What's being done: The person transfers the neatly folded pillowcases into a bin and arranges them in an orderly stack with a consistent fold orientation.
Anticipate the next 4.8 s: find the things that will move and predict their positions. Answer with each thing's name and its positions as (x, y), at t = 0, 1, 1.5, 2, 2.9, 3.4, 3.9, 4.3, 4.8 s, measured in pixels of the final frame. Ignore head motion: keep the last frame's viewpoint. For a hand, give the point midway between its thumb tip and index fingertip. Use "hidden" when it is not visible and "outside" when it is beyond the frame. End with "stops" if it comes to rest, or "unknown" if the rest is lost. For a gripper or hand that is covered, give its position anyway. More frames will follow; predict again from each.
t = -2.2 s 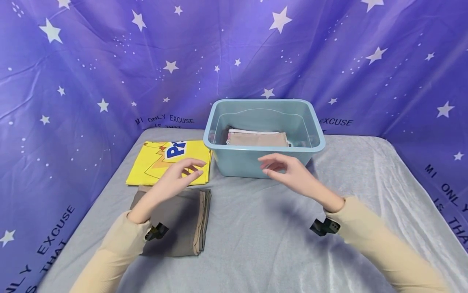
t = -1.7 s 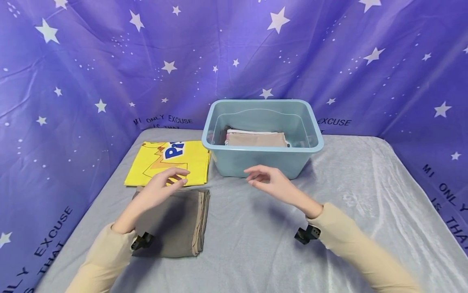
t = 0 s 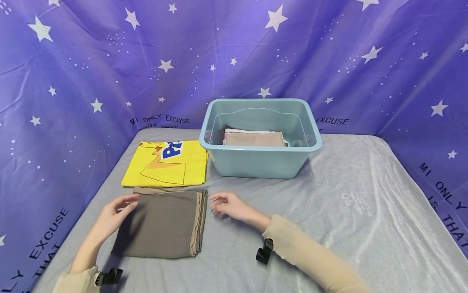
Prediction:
left hand: (138, 200) (131, 206) (134, 206) (137, 208) (137, 209) (136, 210) (135, 209) stops
right hand: (215, 204) (211, 203) (209, 202) (202, 203) (194, 208) stops

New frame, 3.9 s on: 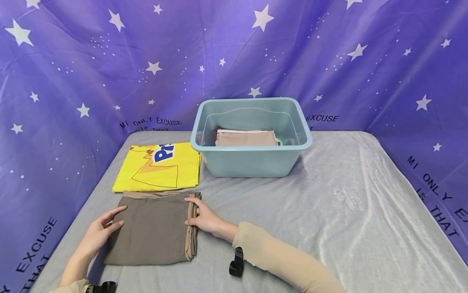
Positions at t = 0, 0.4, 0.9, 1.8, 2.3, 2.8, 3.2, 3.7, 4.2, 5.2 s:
folded gray-brown pillowcase: (152, 228) (152, 228) (153, 228) (153, 223) (153, 221) (154, 218) (157, 214) (161, 210) (165, 203) (182, 180)
left hand: (127, 214) (126, 212) (125, 213) (121, 211) (118, 209) (116, 208) (119, 203) (121, 201) (124, 192) (140, 167)
right hand: (186, 211) (186, 211) (186, 211) (188, 204) (188, 199) (189, 195) (191, 190) (197, 184) (201, 178) (220, 156)

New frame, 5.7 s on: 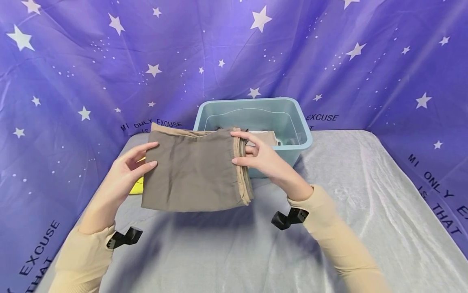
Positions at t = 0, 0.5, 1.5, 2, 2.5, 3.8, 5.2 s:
folded gray-brown pillowcase: (197, 168) (212, 159) (237, 143) (242, 133) (244, 127) (245, 119) (246, 122)
left hand: (159, 154) (178, 140) (205, 123) (212, 113) (215, 106) (220, 101) (219, 109)
right hand: (235, 147) (252, 137) (277, 122) (282, 113) (283, 106) (281, 96) (282, 105)

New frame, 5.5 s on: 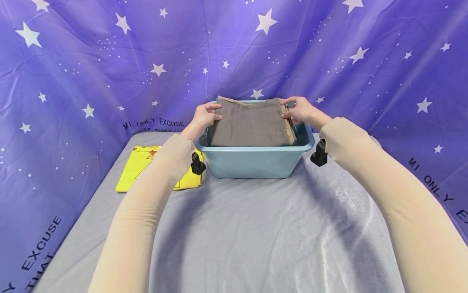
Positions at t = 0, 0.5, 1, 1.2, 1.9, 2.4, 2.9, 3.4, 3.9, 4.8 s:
folded gray-brown pillowcase: (252, 124) (252, 126) (245, 136) stops
left hand: (225, 111) (224, 115) (222, 111) (222, 112) (222, 115) (214, 122) (204, 132) (193, 144) (184, 150) (167, 160)
right hand: (285, 109) (286, 113) (284, 114) (283, 115) (274, 122) (269, 129) (263, 142) (254, 154) (243, 164) (225, 178)

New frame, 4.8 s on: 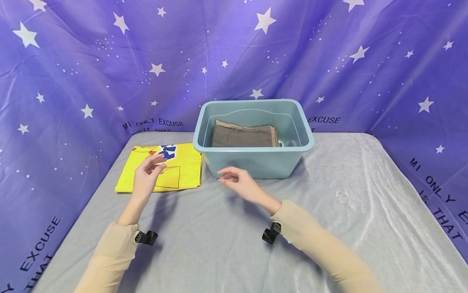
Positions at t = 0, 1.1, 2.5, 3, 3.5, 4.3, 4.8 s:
left hand: (165, 160) (144, 171) (132, 166) (127, 166) (127, 168) (129, 171) (129, 171)
right hand: (224, 179) (210, 183) (201, 175) (200, 171) (199, 170) (197, 170) (195, 168)

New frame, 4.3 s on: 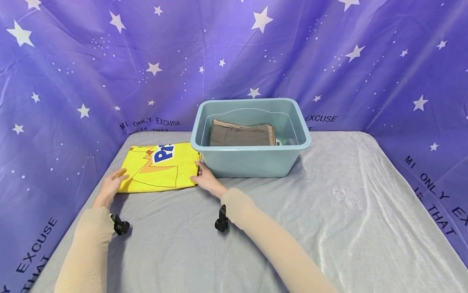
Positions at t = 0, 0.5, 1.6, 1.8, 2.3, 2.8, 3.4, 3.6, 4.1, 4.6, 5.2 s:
folded yellow printed pillowcase: (158, 168) (158, 168) (158, 168) (158, 168) (157, 168) (155, 166) (149, 172) (147, 174) (141, 172) (139, 163) (146, 149)
left hand: (127, 171) (127, 171) (124, 172) (124, 172) (122, 172) (121, 165) (117, 170) (113, 172) (104, 173) (95, 166) (100, 147)
right hand: (195, 169) (193, 168) (193, 170) (193, 171) (193, 171) (190, 168) (184, 168) (182, 168) (178, 166) (178, 158) (191, 145)

